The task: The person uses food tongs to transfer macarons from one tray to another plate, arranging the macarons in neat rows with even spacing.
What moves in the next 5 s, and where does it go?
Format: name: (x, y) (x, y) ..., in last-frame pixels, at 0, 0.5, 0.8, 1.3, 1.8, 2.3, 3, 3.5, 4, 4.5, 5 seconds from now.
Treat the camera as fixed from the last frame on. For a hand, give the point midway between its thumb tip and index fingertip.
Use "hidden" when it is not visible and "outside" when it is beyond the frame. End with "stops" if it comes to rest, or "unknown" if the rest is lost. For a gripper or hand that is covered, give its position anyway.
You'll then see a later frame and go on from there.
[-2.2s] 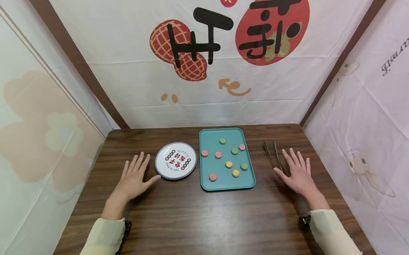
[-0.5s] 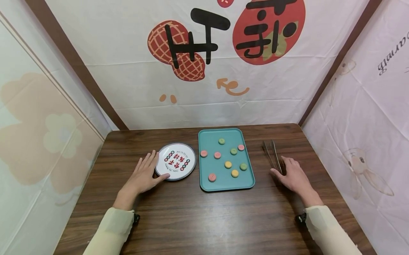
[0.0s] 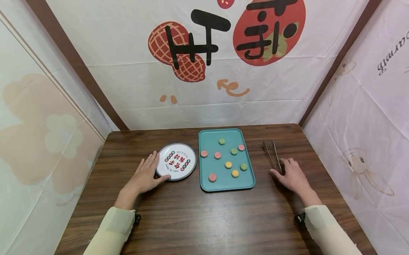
metal food tongs: (272, 156) (272, 156) (272, 156) (273, 155) (273, 156) (272, 155) (272, 154) (272, 151) (268, 147) (258, 146) (250, 146)
right hand: (267, 164) (268, 165) (268, 166) (269, 168) (270, 167) (272, 166) (273, 162) (272, 158) (267, 153) (257, 151) (248, 151)

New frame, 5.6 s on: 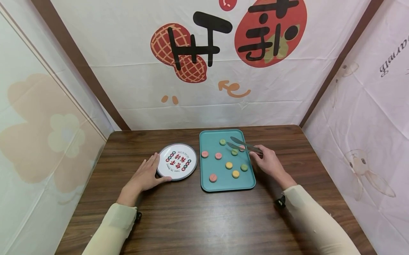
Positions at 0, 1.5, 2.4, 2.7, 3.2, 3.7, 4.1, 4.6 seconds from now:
metal food tongs: (245, 147) (237, 146) (236, 145) (235, 145) (234, 145) (232, 145) (229, 145) (226, 145)
green macaron: (222, 142) (222, 142) (222, 141) (221, 141) (220, 141) (218, 141) (215, 141) (211, 142)
right hand: (243, 151) (235, 148) (235, 148) (234, 148) (233, 149) (231, 148) (229, 149) (225, 149)

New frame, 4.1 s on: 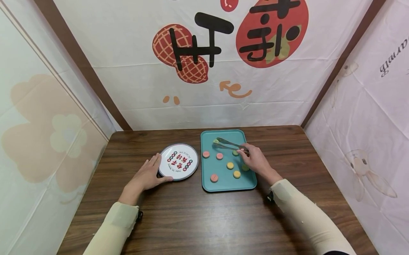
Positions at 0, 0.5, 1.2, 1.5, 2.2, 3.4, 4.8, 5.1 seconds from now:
metal food tongs: (230, 145) (227, 145) (222, 146) (218, 146) (211, 149) (199, 151) (191, 152) (190, 152)
green macaron: (216, 141) (212, 142) (206, 143) (202, 143) (194, 147) (184, 150) (177, 152) (175, 152)
right hand: (230, 149) (226, 150) (220, 149) (217, 150) (211, 151) (198, 154) (190, 153) (189, 153)

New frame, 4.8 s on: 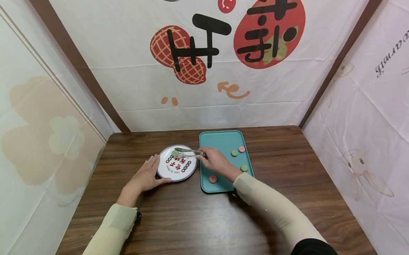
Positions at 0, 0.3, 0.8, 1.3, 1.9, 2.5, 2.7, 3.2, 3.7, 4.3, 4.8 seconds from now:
metal food tongs: (190, 153) (188, 153) (186, 154) (185, 154) (185, 154) (187, 152) (189, 152) (194, 151) (199, 150) (204, 151) (209, 151)
right hand: (189, 154) (188, 154) (186, 154) (184, 155) (184, 156) (186, 155) (187, 154) (194, 153) (199, 152) (204, 153) (208, 154)

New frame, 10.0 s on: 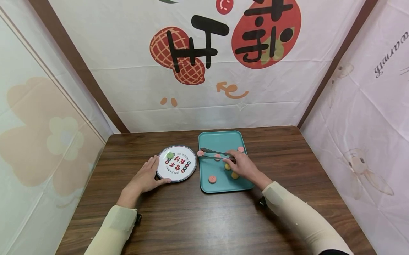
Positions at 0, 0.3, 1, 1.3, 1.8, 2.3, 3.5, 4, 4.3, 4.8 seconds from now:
metal food tongs: (216, 154) (214, 154) (209, 153) (207, 153) (204, 154) (202, 154) (196, 155) stops
pink macaron: (201, 153) (198, 152) (193, 152) (191, 152) (188, 152) (185, 154) (181, 155) stops
right hand: (216, 158) (213, 156) (208, 156) (206, 155) (203, 155) (200, 156) (194, 156) stops

